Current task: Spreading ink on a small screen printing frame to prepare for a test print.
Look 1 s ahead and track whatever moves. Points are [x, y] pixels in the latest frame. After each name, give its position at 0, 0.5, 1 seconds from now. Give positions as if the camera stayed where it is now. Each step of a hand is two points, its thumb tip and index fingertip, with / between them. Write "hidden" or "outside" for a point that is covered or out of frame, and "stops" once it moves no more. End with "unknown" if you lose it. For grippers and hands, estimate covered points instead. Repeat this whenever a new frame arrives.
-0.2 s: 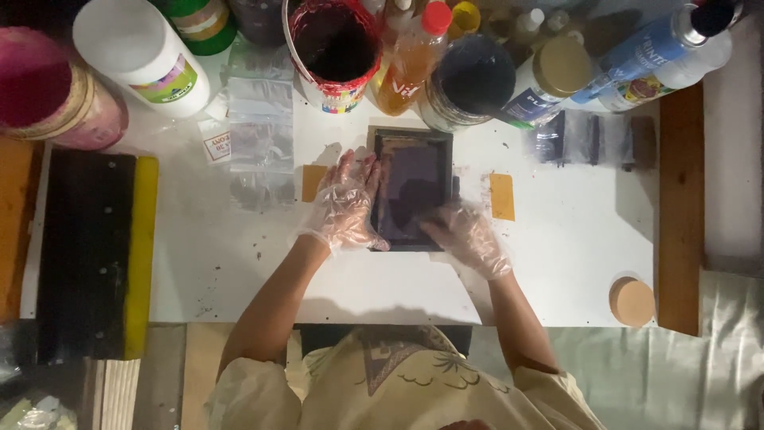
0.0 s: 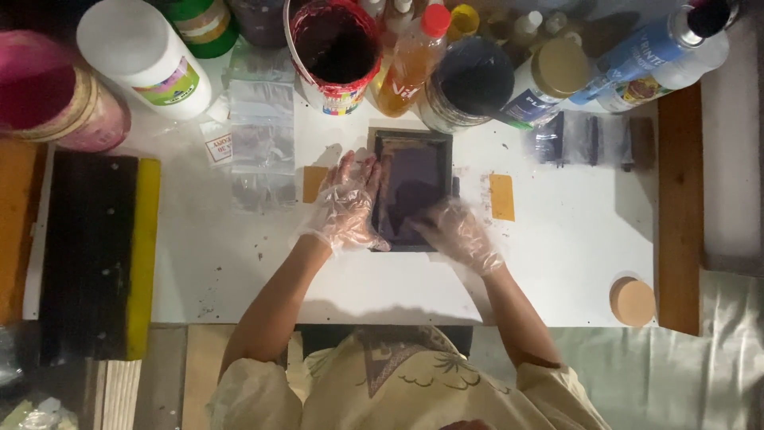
small dark ink-stained wiping pad: [407, 226] [407, 219] [418, 201]
left hand: [369, 210]/[388, 165] [380, 230]/[389, 165] [389, 247]/[384, 161]
right hand: [412, 226]/[416, 224] [407, 220]/[416, 216] [417, 199]/[422, 201]

